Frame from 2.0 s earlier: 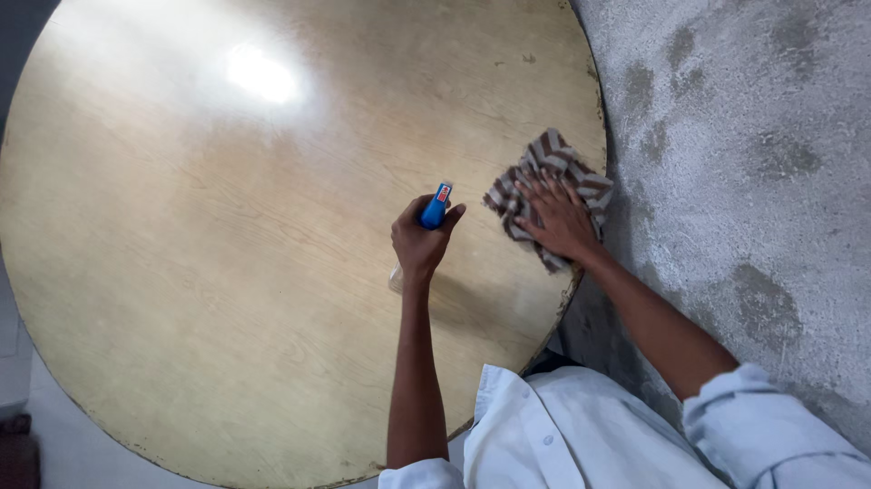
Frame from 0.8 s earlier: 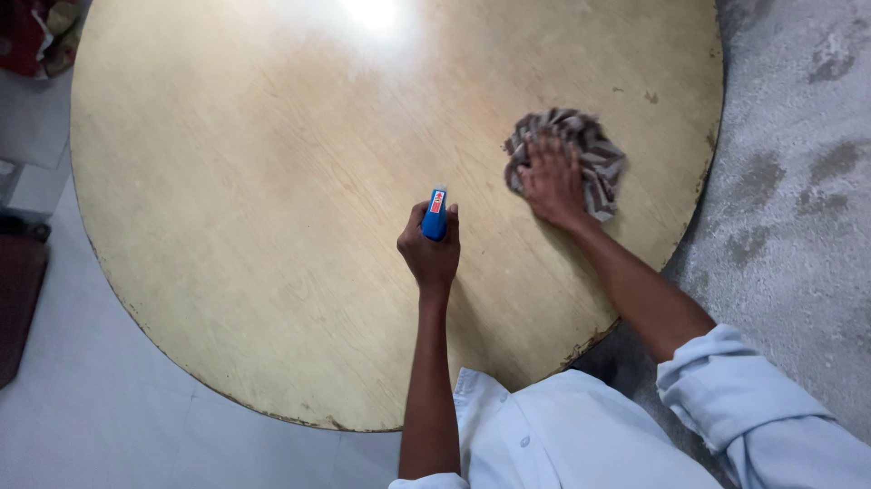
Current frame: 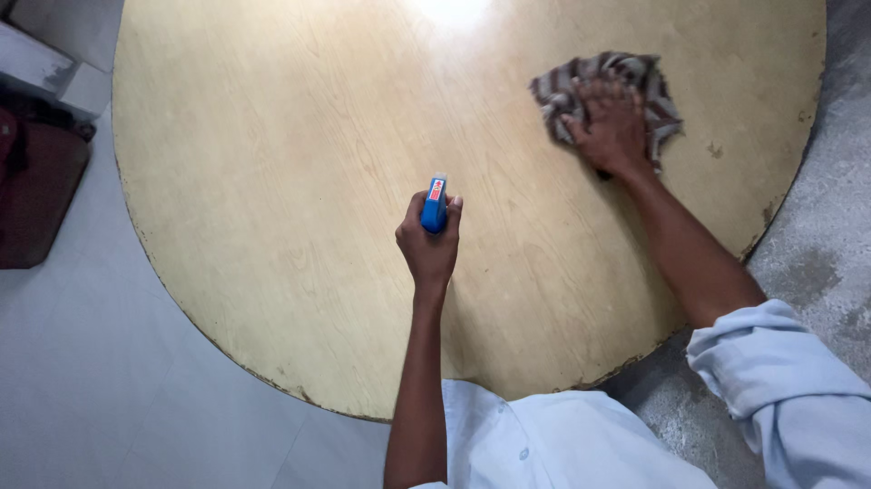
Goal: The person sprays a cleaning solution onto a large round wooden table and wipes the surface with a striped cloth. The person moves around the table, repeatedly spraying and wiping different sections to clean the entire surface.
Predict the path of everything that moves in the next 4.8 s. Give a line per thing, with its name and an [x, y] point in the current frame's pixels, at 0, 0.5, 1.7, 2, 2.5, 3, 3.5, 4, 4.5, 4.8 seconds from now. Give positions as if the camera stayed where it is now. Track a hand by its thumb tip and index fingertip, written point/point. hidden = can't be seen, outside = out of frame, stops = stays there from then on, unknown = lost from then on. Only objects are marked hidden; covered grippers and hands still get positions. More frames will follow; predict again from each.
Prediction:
clear spray bottle with blue nozzle: [433, 215] [436, 177] [458, 134] [444, 132] [443, 147] [415, 199] [416, 202] [460, 214] [483, 279] [459, 283]
brown and white striped cloth: [608, 111] [505, 134] [465, 81] outside outside [599, 118] [510, 232] [584, 270] [528, 307] [551, 279]
left hand: [457, 197]/[445, 200] [459, 155]/[445, 159] [475, 118]/[457, 121] [459, 121]/[445, 123] [463, 129]/[444, 133] [436, 175]/[430, 182] [434, 179]/[425, 181] [475, 204]/[462, 195] [483, 283]/[493, 259] [466, 282]/[472, 262]
right hand: [564, 117]/[582, 77] [463, 160]/[460, 121] [443, 120]/[425, 92] [466, 30]/[453, 2] outside [551, 136]/[563, 96] [468, 262]/[466, 223] [543, 270]/[561, 238] [471, 306]/[484, 283] [509, 275]/[529, 243]

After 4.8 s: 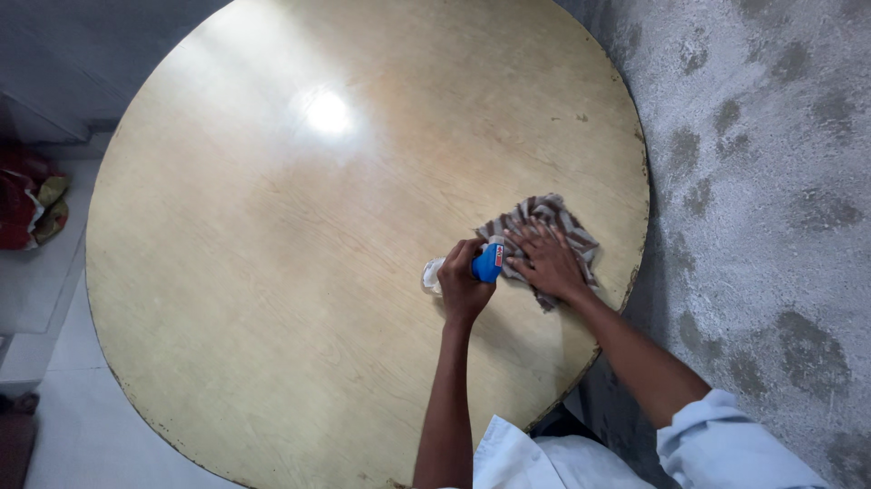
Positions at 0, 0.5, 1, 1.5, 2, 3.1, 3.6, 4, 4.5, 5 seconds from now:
clear spray bottle with blue nozzle: [483, 266] [428, 260] [405, 264] [415, 249] [402, 301] [379, 306] [375, 271] [382, 236] [376, 220] [370, 235]
brown and white striped cloth: [542, 249] [538, 293] [511, 229] [542, 251] [469, 246] [473, 373] [448, 353] [436, 285] [416, 217] [497, 201]
left hand: [488, 264]/[484, 243] [445, 240]/[433, 237] [424, 242]/[417, 243] [432, 234]/[420, 222] [417, 283]/[407, 276] [406, 299]/[392, 306] [401, 261]/[380, 277] [402, 225]/[385, 240] [399, 207]/[383, 219] [393, 222]/[379, 224]
right hand: [511, 264]/[510, 234] [503, 309]/[508, 273] [487, 252]/[481, 219] [507, 269]/[513, 237] [445, 265]/[436, 235] [442, 404]/[437, 368] [420, 377]/[414, 341] [403, 305]/[400, 276] [392, 240]/[388, 218] [467, 215]/[475, 187]

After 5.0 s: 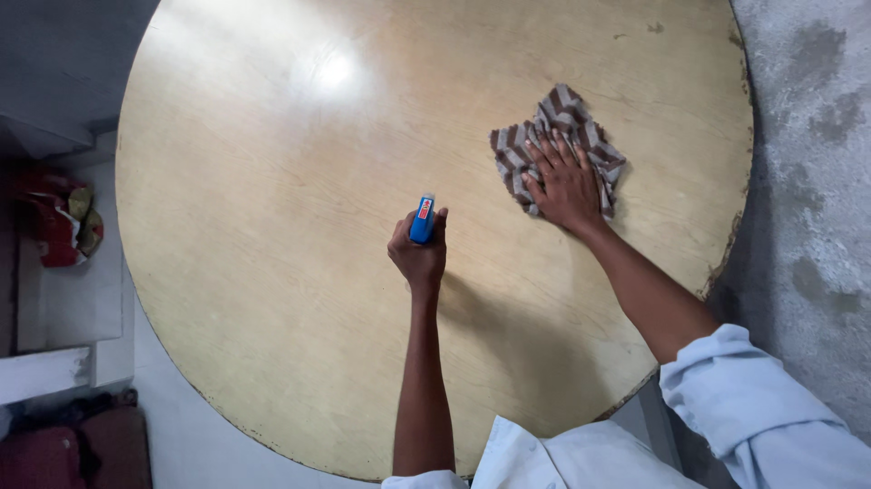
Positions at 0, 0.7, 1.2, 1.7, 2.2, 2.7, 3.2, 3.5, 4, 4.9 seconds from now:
clear spray bottle with blue nozzle: [422, 227] [390, 278] [385, 290] [393, 291] [390, 287] [394, 288] [394, 289] [392, 297] [393, 293] [394, 288]
brown and white striped cloth: [558, 156] [511, 292] [438, 223] [456, 136] [557, 187] [556, 298] [552, 255] [536, 190] [421, 170] [533, 271]
left hand: [445, 209]/[429, 213] [408, 254]/[405, 264] [396, 256]/[395, 267] [402, 258]/[399, 263] [402, 260]/[398, 268] [407, 265]/[401, 269] stops
right hand: [524, 178]/[529, 142] [474, 307]/[476, 273] [418, 239]/[398, 219] [433, 155]/[425, 126] [523, 196]/[530, 163] [523, 296]/[539, 264] [516, 247]/[533, 214] [497, 185]/[513, 151] [382, 185]/[384, 153] [501, 279]/[517, 246]

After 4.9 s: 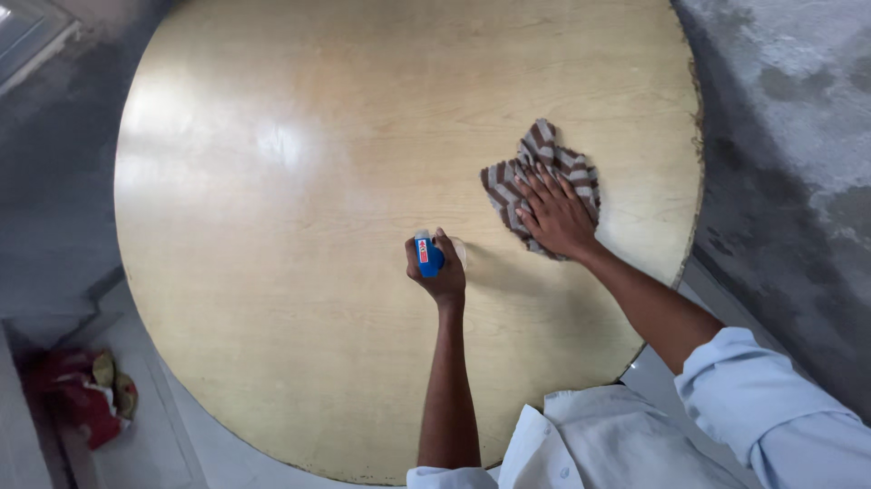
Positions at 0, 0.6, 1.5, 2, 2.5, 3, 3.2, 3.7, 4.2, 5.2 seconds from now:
clear spray bottle with blue nozzle: [430, 255] [436, 266] [468, 191] [433, 272] [338, 302] [294, 305] [310, 270] [318, 263] [417, 275] [476, 247]
brown and white striped cloth: [543, 190] [554, 285] [546, 168] [538, 210] [487, 288] [393, 286] [372, 262] [415, 231] [523, 302] [630, 172]
left hand: [435, 230]/[429, 238] [446, 241]/[438, 250] [487, 183]/[467, 195] [441, 244]/[432, 252] [351, 280]/[347, 286] [303, 285]/[299, 293] [321, 261]/[308, 268] [331, 255]/[318, 264] [424, 278]/[410, 276] [485, 248]/[470, 249]
right hand: [518, 211]/[518, 177] [525, 299]/[534, 266] [509, 178]/[517, 141] [498, 222]/[502, 187] [443, 297]/[449, 265] [358, 300]/[352, 268] [347, 282]/[337, 253] [390, 242]/[393, 210] [495, 298]/[510, 265] [599, 168]/[619, 134]

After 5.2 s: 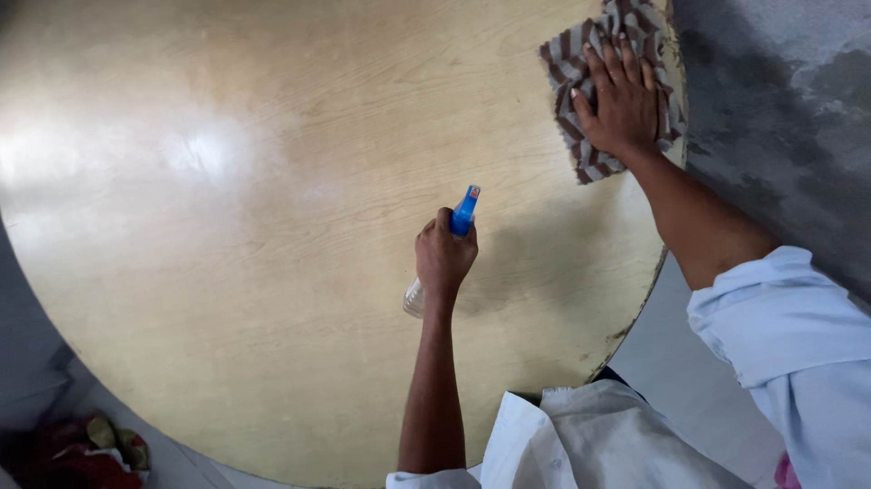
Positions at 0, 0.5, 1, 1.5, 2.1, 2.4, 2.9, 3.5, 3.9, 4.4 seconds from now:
clear spray bottle with blue nozzle: [461, 220] [400, 267] [380, 300] [308, 353] [223, 337] [245, 337] [348, 322] [321, 350] [316, 412] [285, 413]
brown and white striped cloth: [612, 90] [610, 104] [515, 224] [436, 286] [338, 292] [344, 305] [457, 282] [424, 253] [416, 308] [411, 340]
left hand: [471, 219]/[456, 224] [410, 252]/[400, 269] [392, 289]/[384, 304] [319, 337]/[317, 354] [232, 326]/[228, 346] [253, 328]/[244, 346] [357, 318]/[343, 327] [337, 340]/[325, 348] [332, 410]/[306, 405] [303, 405]/[282, 406]
right hand: [577, 93]/[591, 46] [567, 109]/[581, 65] [468, 242]/[464, 205] [394, 310]/[384, 276] [305, 315]/[290, 285] [322, 326]/[307, 296] [437, 297]/[429, 259] [389, 276]/[378, 241] [390, 339]/[372, 308] [384, 367]/[371, 336]

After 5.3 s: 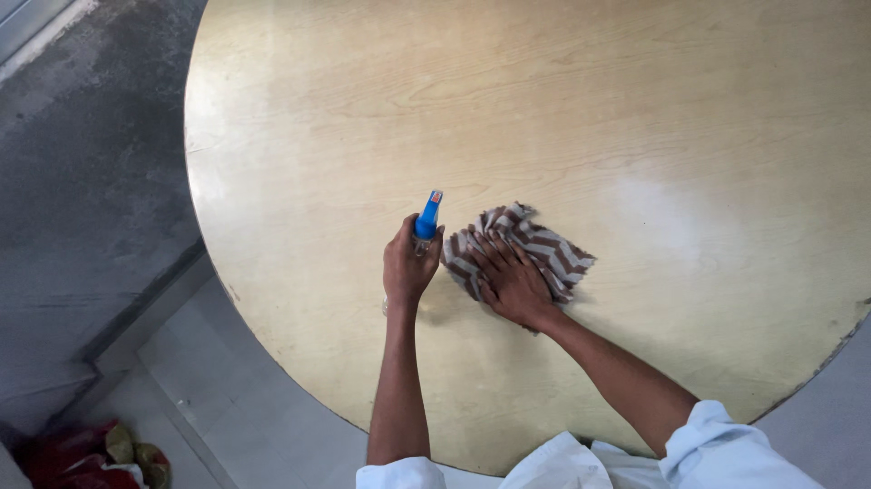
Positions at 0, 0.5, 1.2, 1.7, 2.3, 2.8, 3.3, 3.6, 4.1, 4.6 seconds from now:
clear spray bottle with blue nozzle: [426, 227] [424, 176] [542, 259] [646, 269] [640, 172] [554, 161] [468, 277] [444, 302] [394, 255] [399, 172]
brown and white striped cloth: [517, 261] [513, 172] [680, 291] [762, 279] [719, 159] [622, 155] [566, 272] [536, 308] [486, 253] [532, 288]
left hand: [442, 229]/[423, 217] [442, 184]/[423, 166] [560, 270]/[539, 240] [666, 282]/[639, 252] [660, 179]/[633, 161] [571, 168]/[547, 150] [489, 274]/[464, 269] [463, 300]/[439, 295] [411, 255]/[387, 245] [414, 180]/[394, 164]
right hand: [481, 281]/[472, 245] [483, 192]/[482, 154] [647, 291]/[663, 255] [725, 275]/[750, 242] [667, 160]/[690, 120] [566, 182]/[567, 143] [527, 310]/[517, 274] [499, 350]/[484, 313] [459, 271]/[444, 236] [492, 293]/[504, 259]

